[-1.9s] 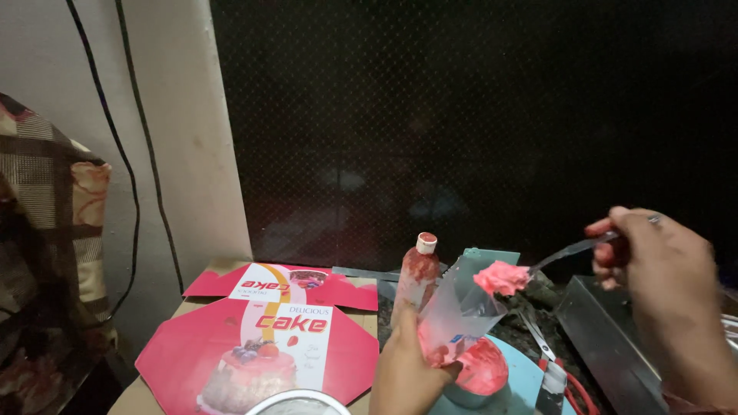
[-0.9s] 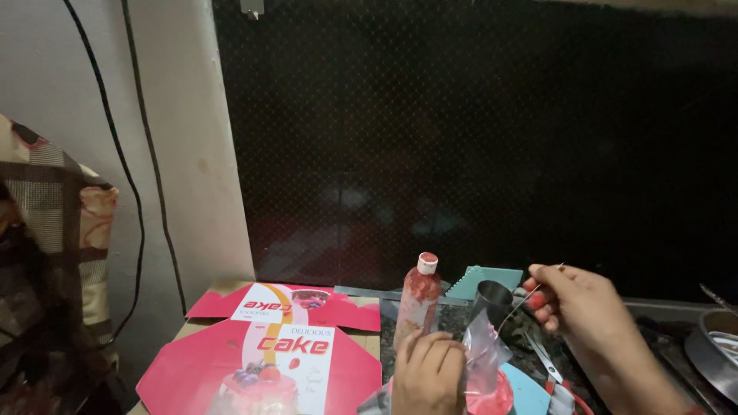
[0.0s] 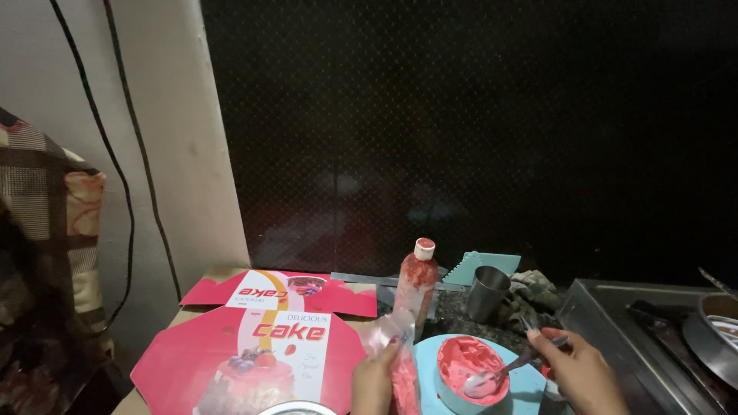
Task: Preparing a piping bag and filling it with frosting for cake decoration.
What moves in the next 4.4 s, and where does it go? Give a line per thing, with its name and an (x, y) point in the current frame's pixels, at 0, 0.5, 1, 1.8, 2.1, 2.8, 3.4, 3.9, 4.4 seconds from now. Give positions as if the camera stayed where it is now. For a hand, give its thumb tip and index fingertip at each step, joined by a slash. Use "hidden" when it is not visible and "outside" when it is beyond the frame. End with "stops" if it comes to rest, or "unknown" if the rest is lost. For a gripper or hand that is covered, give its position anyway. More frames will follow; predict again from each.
clear piping bag with pink frosting: (399, 369) (411, 383) (412, 382) (416, 370) stops
metal spoon: (512, 365) (495, 357) (495, 357) (503, 326) (534, 326) (561, 288) (543, 338) (562, 302) (553, 300)
small steel bowl of pink frosting: (472, 373) (472, 373) (463, 371) (503, 355) (542, 334) (636, 318) (603, 307) (644, 309) (641, 307)
left hand: (392, 343)/(396, 355) (377, 338)/(379, 363) (372, 340)/(384, 354) (409, 314)/(429, 298) (410, 307)/(436, 289) (430, 284)/(471, 285) (429, 264)/(476, 286) (445, 255)/(486, 278) (455, 250)/(488, 278)
right hand: (535, 334)/(543, 339) (473, 374)/(551, 323) (439, 387)/(489, 312) (541, 309)/(560, 293) (538, 300)/(513, 316) (524, 289)/(506, 284) (523, 351)/(499, 333) (544, 317)/(514, 303) (545, 321)/(524, 311)

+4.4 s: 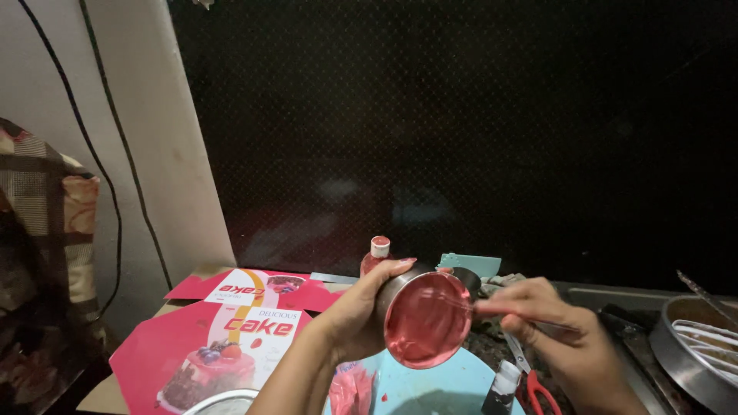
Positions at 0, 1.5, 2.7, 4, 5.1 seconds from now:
clear piping bag with pink frosting: (351, 390) (351, 390) (351, 390) (343, 349) (365, 320)
metal spoon: (484, 309) (466, 340) (462, 329) (448, 336) (426, 344)
small steel bowl of pink frosting: (424, 318) (426, 288) (408, 324) (391, 359) (391, 359)
left hand: (407, 257)/(446, 285) (403, 253)/(423, 254) (393, 280)/(420, 297) (365, 383)/(310, 350) (370, 342)/(340, 277)
right hand: (497, 331)/(479, 320) (490, 342)/(471, 333) (465, 320)/(452, 324) (454, 328)/(453, 324) (387, 290)/(403, 286)

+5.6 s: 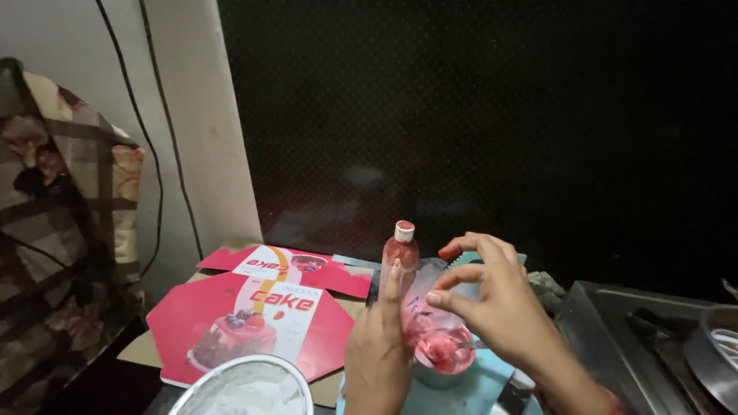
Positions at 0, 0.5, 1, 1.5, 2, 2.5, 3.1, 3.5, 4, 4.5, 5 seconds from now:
clear piping bag with pink frosting: (424, 311) (403, 301) (405, 308) (434, 321) (457, 330) (402, 325) (380, 358) (361, 348) stops
metal spoon: (473, 345) (482, 345) (503, 313) (527, 254) (466, 272) (484, 244) (484, 325) (475, 328) (483, 328) (488, 294) (510, 281)
small steel bowl of pink frosting: (443, 355) (443, 355) (443, 355) (443, 355) (443, 355) (443, 355) (443, 355) (443, 355) (452, 338) (472, 304) (472, 290)
left hand: (414, 329)/(392, 266) (406, 338)/(379, 286) (394, 343)/(378, 292) (412, 355)/(408, 292) (446, 302)/(455, 292) (396, 298)/(403, 290) (358, 323)/(334, 326) (415, 362)/(373, 285) (467, 378)/(423, 281) (488, 355)/(465, 256) (482, 345)/(426, 237)
right hand: (430, 296)/(445, 278) (516, 337)/(538, 331) (535, 303)/(518, 309) (567, 229)/(540, 243) (469, 253)/(460, 269) (513, 228)/(495, 244) (500, 283)/(501, 301) (474, 292)/(489, 313) (482, 295)/(496, 315) (499, 281)/(505, 287) (531, 269)/(523, 266)

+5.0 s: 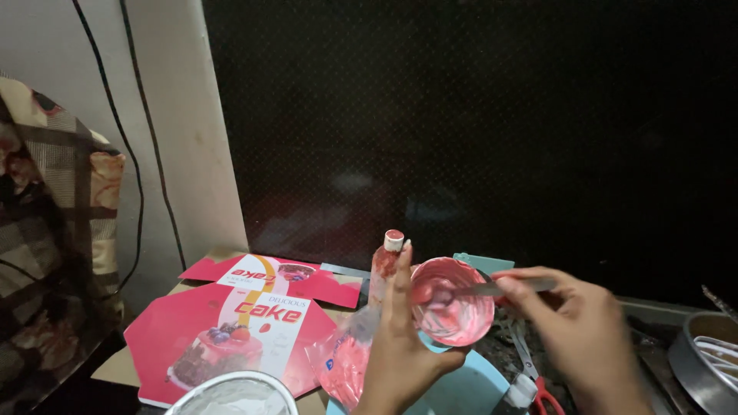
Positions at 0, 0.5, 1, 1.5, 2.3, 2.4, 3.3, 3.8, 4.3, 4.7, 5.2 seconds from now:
clear piping bag with pink frosting: (345, 364) (345, 364) (345, 364) (345, 364) (345, 364) (345, 364) (345, 364) (345, 364) (348, 326) (382, 313) (396, 324)
metal spoon: (490, 288) (501, 262) (509, 272) (515, 275) (495, 312) (492, 313) (471, 333) (455, 347) (449, 360) stops
small steel bowl of pink frosting: (450, 302) (454, 293) (459, 290) (463, 290) (426, 294) (425, 297) (435, 361) (422, 372) stops
left hand: (464, 353)/(407, 245) (463, 342)/(417, 237) (448, 340)/(448, 244) (436, 334)/(459, 247) (428, 342)/(422, 243) (429, 344)/(417, 246) (448, 395)/(401, 298) (417, 362)/(353, 303) (375, 346)/(331, 292) (401, 337)/(389, 258) (423, 354)/(397, 283)
right hand: (511, 276)/(503, 273) (517, 279)/(500, 273) (541, 293)/(528, 290) (545, 297)/(534, 292) (534, 298)/(512, 305) (533, 299)/(510, 307) (500, 319)/(493, 322) (484, 320)/(495, 321) (455, 306)/(469, 286) (430, 289)/(441, 275) (464, 273)/(462, 262)

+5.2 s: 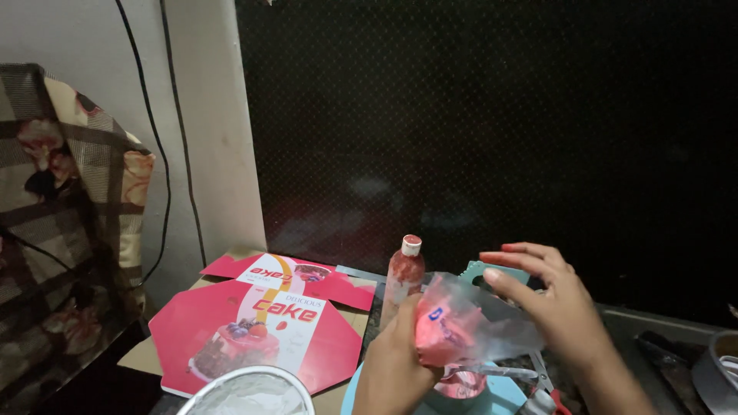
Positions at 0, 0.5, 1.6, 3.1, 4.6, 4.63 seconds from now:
clear piping bag with pink frosting: (450, 329) (472, 345) (418, 318) (430, 319) (473, 336) (473, 338)
metal spoon: (498, 371) hidden (523, 308) (553, 269) hidden hidden
left hand: (440, 361)/(417, 289) (450, 368)/(443, 308) (396, 348)/(385, 297) (410, 296)/(420, 291) (480, 379)/(462, 356) (480, 382)/(461, 356)
right hand: (486, 283)/(483, 271) (494, 297)/(494, 303) (557, 303)/(548, 313) (588, 267)/(568, 276) (483, 298)/(484, 309) (484, 296)/(487, 309)

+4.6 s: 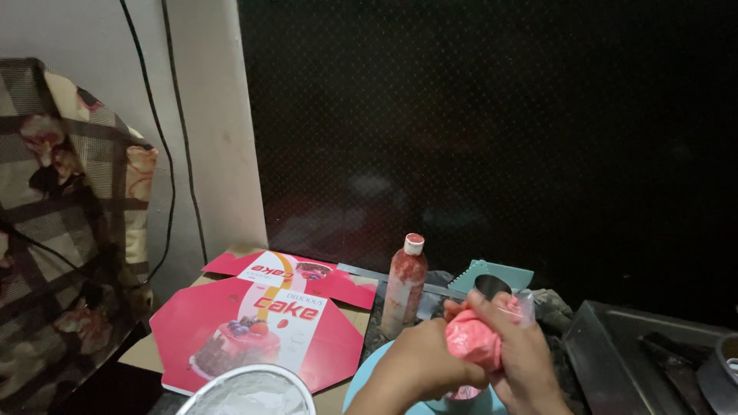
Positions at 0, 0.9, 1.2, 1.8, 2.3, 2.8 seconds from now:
clear piping bag with pink frosting: (476, 338) (492, 336) (492, 340) (486, 348) (483, 347) (466, 339)
left hand: (481, 381)/(462, 355) (468, 351)/(462, 320) (470, 367)/(462, 325) (470, 371)/(457, 329) (473, 381)/(459, 341) (466, 384)/(451, 347)
right hand: (485, 295)/(488, 308) (513, 286)/(501, 307) (519, 285)/(504, 315) (527, 285)/(514, 323) (503, 282)/(501, 320) (474, 281)/(464, 299)

